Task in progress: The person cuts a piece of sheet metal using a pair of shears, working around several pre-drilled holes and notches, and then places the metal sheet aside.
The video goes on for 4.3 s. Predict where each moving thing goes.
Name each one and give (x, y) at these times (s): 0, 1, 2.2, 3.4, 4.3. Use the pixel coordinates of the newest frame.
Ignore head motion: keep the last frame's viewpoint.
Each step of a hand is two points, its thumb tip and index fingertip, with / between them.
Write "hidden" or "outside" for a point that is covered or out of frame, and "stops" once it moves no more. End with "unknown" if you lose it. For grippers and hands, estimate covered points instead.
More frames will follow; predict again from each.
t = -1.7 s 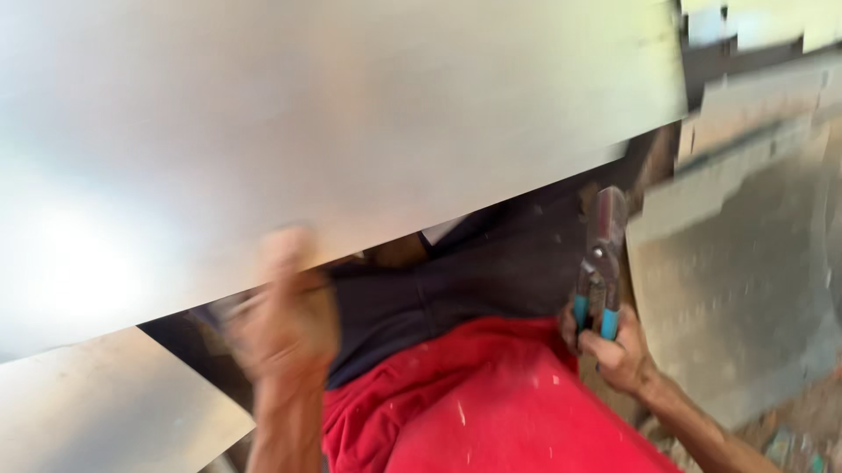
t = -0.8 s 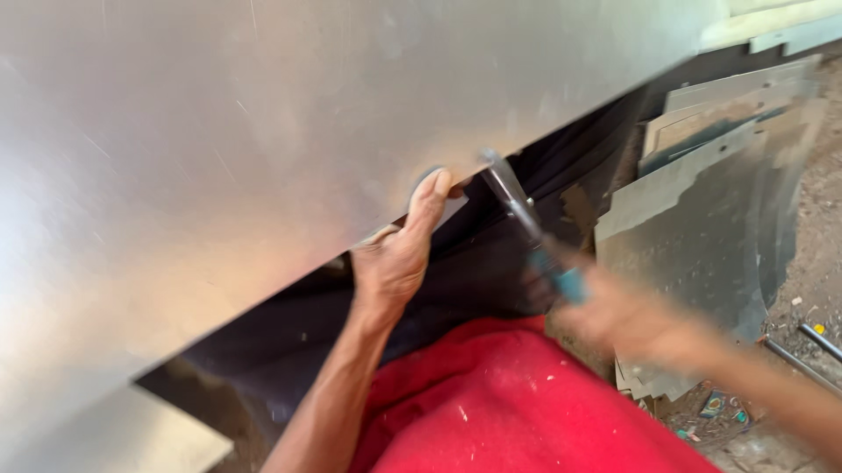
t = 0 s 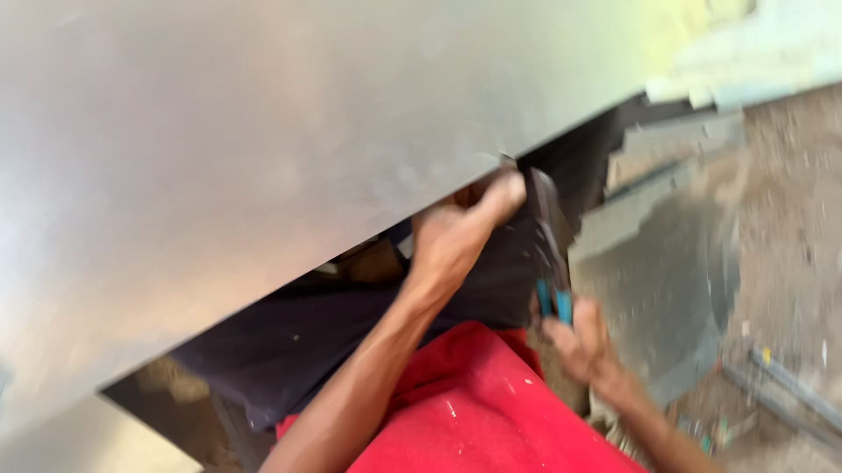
teal-handled metal shears: (550, 250) (128, 370) (333, 234) (369, 347) (369, 347)
large metal sheet with drilled holes: (289, 118) outside (150, 198) (104, 214) (222, 141)
left hand: (519, 183)/(503, 161) (73, 331)/(82, 311) (376, 207)/(374, 182) (431, 213)/(395, 184) (312, 275)/(316, 285)
right hand: (548, 323)/(538, 311) (377, 349)/(345, 323) (437, 331)/(425, 311) (478, 256)/(482, 225) (525, 235)/(547, 222)

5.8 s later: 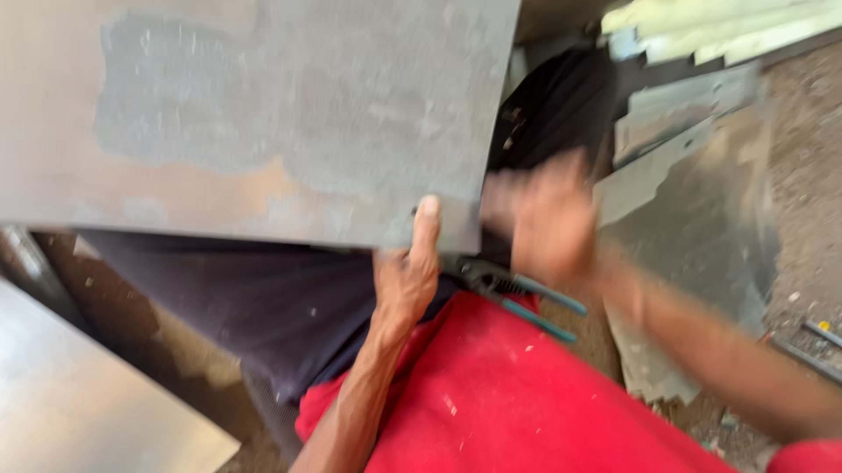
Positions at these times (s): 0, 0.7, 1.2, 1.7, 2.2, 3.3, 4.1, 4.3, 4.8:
teal-handled metal shears: (489, 277) (545, 296) (626, 197) (601, 193) (449, 264) (293, 235) (443, 226) (476, 216) (347, 243)
large metal sheet with drilled holes: (263, 112) (364, 58) (438, 53) (428, 66) (257, 99) (202, 112) (227, 82) (227, 82) (148, 138)
left hand: (433, 199)/(440, 230) (497, 167)/(500, 168) (571, 139)/(574, 140) (562, 139)/(563, 142) (228, 195)/(234, 198) (309, 239)/(317, 245) (304, 204)/(277, 193) (347, 218)/(303, 194) (237, 250)/(259, 244)
right hand: (528, 172)/(512, 164) (555, 334)/(553, 322) (589, 303)/(561, 285) (573, 293)/(559, 286) (534, 293)/(509, 270) (446, 258)/(448, 248) (534, 253)/(531, 248) (555, 243)/(550, 240) (497, 226)/(468, 213)

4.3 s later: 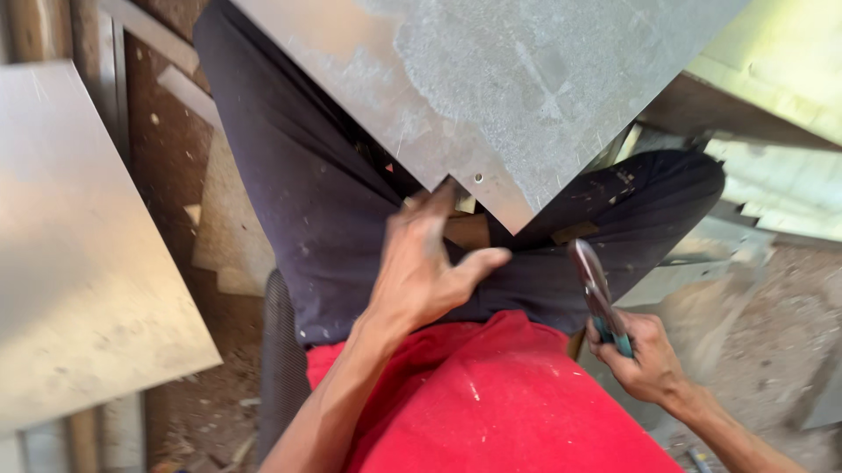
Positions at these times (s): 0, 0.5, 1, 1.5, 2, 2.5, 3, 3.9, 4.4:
teal-handled metal shears: (599, 300) (549, 250) (504, 213) (568, 283) (616, 289) (607, 286) (580, 279) (554, 211) (566, 199)
large metal sheet with drilled holes: (487, 72) (411, 75) (346, 86) (484, 50) (644, 100) (639, 112) (527, 95) (392, 104) (391, 104)
left hand: (500, 241)/(472, 197) (388, 213)/(399, 216) (337, 227)/(339, 193) (500, 202)/(496, 197) (672, 224)/(668, 222) (661, 233)/(657, 232) (560, 224)/(554, 222) (434, 197)/(441, 180) (434, 193)/(439, 177)
right hand: (603, 346)/(599, 340) (584, 310)/(557, 282) (558, 259)/(536, 241) (575, 356)/(546, 330) (583, 360)/(571, 307) (574, 344)/(564, 324) (590, 336)/(591, 324) (601, 266)/(570, 239) (612, 240)/(609, 241)

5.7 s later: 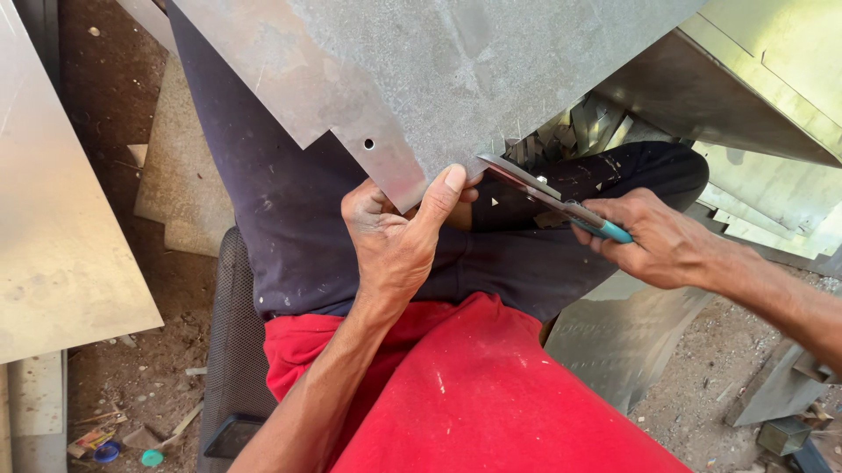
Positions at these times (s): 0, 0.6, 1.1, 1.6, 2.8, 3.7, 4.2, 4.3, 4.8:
teal-handled metal shears: (555, 201) (502, 222) (482, 250) (559, 291) (515, 303) stops
large metal sheet with drilled holes: (441, 66) (430, 75) (480, 89) (468, 52) outside outside outside outside outside
left hand: (455, 175)/(458, 171) (455, 175)/(442, 195) (425, 208)/(423, 192) (555, 161)/(520, 148) outside (644, 173)/(613, 160) outside outside outside
right hand: (603, 246)/(597, 240) (521, 288)/(510, 278) (512, 315)/(493, 297) (580, 358)/(579, 356) (672, 223)/(644, 193) (739, 293)/(714, 284) (801, 219)/(797, 218) (791, 209)/(788, 207) outside

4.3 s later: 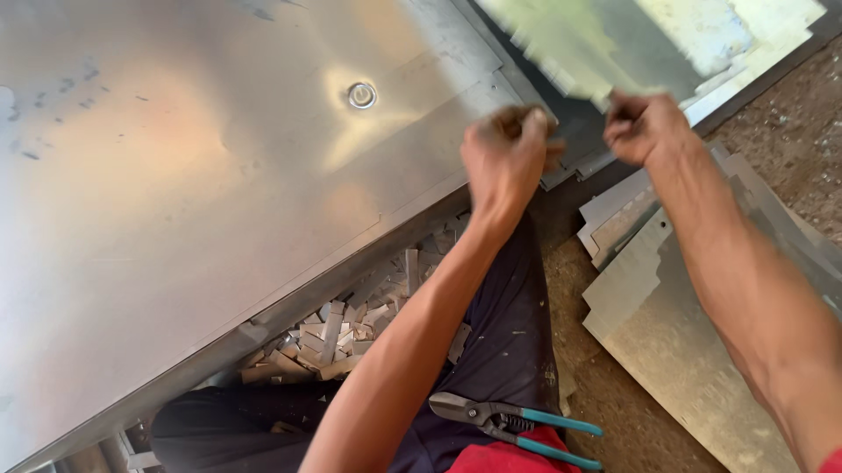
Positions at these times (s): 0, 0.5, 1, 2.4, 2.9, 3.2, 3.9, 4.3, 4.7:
teal-handled metal shears: (489, 417) (489, 417) (489, 417) (414, 343) (374, 338) (404, 321) (442, 317) (518, 365) (513, 376)
large metal sheet with drilled holes: (217, 171) (217, 171) (259, 232) (226, 347) (214, 363) (239, 341) (248, 334) (240, 344) (233, 350)
left hand: (539, 112)/(541, 107) (298, 211)/(284, 179) (280, 303)/(255, 285) (273, 377)/(289, 366) (254, 389)/(261, 376) (276, 371)/(286, 359) (372, 298)/(379, 295) (386, 279)/(379, 275) (405, 286)/(393, 292)
right hand: (622, 98)/(618, 100) (504, 78)/(498, 47) (470, 207)/(478, 160) (457, 380)/(435, 366) (421, 361)/(409, 354) (450, 339)/(448, 335) (465, 372)/(458, 359) (555, 390)/(560, 383) (566, 407)/(563, 384)

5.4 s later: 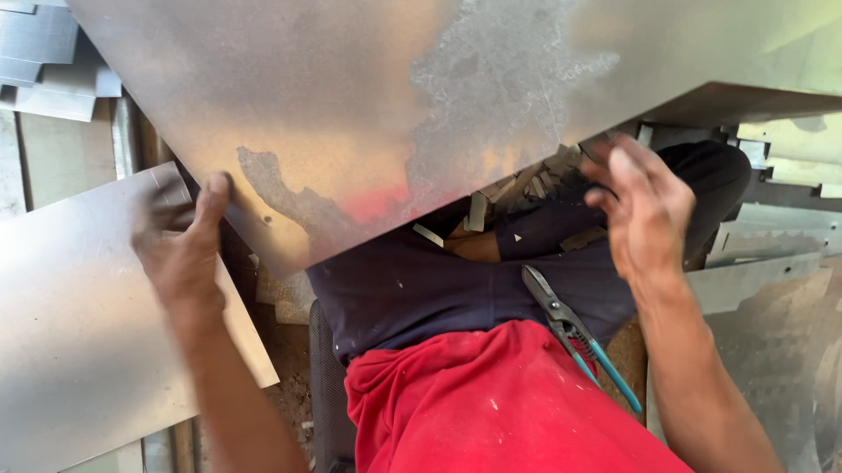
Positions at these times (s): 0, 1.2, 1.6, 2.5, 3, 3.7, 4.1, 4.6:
teal-handled metal shears: (563, 321) (563, 321) (563, 321) (563, 321) (563, 321) (654, 301) (663, 268) (639, 244)
large metal sheet with drilled holes: (382, 85) (359, 89) (339, 78) (344, 84) (355, 88) (447, 81) (462, 81) (455, 87)
small dark metal marking gauge: (583, 239) hidden (587, 127) (600, 118) hidden hidden hidden hidden
left hand: (225, 183)/(185, 180) (455, 210)/(467, 226) (465, 199)/(473, 227) (477, 194)/(484, 217) (488, 220)/(479, 233) (605, 186)/(602, 190) (616, 176)/(610, 181) (609, 183)/(607, 181)
right hand: (620, 160)/(616, 138) (580, 233)/(572, 229) (594, 135)/(602, 108) (602, 119)/(609, 101) (566, 305)/(561, 290) (592, 377)/(580, 339) (607, 379)/(572, 331) (575, 337)/(566, 328)

